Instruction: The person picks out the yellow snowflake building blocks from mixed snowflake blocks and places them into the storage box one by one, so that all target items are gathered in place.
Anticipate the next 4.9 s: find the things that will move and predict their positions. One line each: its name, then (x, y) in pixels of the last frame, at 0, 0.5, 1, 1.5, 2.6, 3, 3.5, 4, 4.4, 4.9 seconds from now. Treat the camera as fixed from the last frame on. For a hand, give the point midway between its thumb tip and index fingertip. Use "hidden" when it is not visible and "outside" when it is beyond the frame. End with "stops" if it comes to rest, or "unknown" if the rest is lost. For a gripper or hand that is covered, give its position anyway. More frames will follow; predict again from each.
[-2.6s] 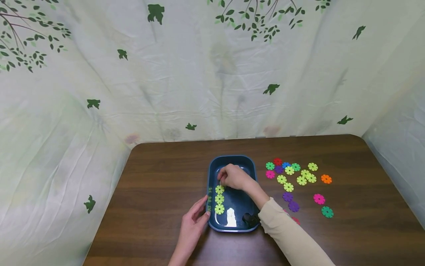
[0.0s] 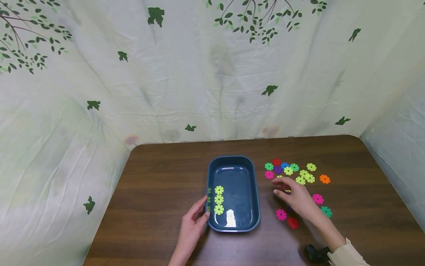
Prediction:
yellow snowflake block: (288, 191) (288, 191) (288, 191) (288, 186) (288, 187) (282, 184) (272, 179) (259, 177) (251, 177) (242, 179)
right hand: (267, 186) (280, 184) (280, 186) (280, 186) (282, 186) (277, 183) (266, 179) (253, 176) (244, 176) (234, 178)

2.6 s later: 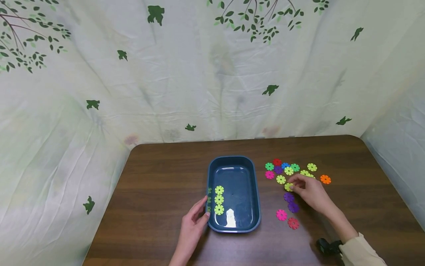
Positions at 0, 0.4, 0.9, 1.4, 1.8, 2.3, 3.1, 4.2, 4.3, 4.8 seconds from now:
yellow snowflake block: (289, 187) (283, 184) (272, 179) (260, 178) (252, 177) (243, 179) (227, 179) (222, 179) stops
right hand: (283, 186) (278, 183) (267, 179) (254, 176) (245, 177) (235, 178) (220, 176) (216, 175) stops

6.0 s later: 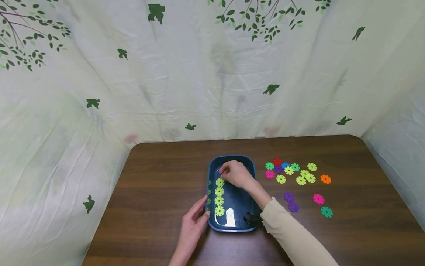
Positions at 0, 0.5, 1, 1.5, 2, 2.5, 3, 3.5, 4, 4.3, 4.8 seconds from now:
right hand: (214, 174) (217, 175) (227, 178) (242, 178) (258, 178) (269, 178) (273, 177) stops

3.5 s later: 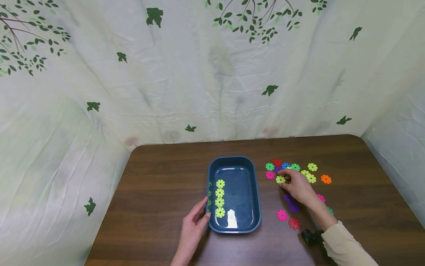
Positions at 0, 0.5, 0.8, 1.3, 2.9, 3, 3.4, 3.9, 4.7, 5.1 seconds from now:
yellow snowflake block: (280, 180) (282, 180) (282, 181) (280, 180) (249, 173) (245, 172) (240, 173) (231, 172) (224, 172) (222, 173)
right hand: (272, 179) (273, 179) (275, 180) (274, 180) (243, 171) (240, 170) (233, 170) (225, 170) (219, 169) (217, 170)

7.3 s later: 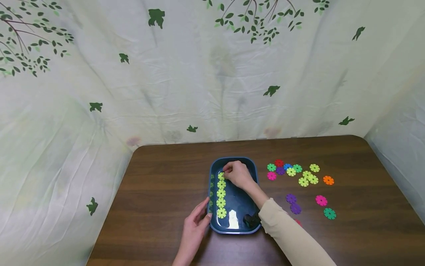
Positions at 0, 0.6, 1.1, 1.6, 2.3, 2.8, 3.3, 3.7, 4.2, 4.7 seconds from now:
right hand: (217, 172) (217, 170) (224, 174) (235, 178) (256, 183) (274, 186) (292, 185) (300, 183) (298, 182) (296, 183)

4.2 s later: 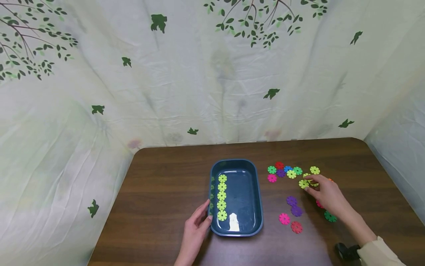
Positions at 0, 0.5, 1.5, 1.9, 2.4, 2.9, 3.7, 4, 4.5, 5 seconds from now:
yellow snowflake block: (303, 184) (304, 184) (302, 183) (302, 183) (302, 186) (299, 187) (288, 187) (282, 184) (272, 179) (261, 184)
right hand: (298, 184) (296, 185) (296, 184) (296, 185) (296, 187) (293, 185) (281, 185) (275, 182) (265, 178) (253, 182)

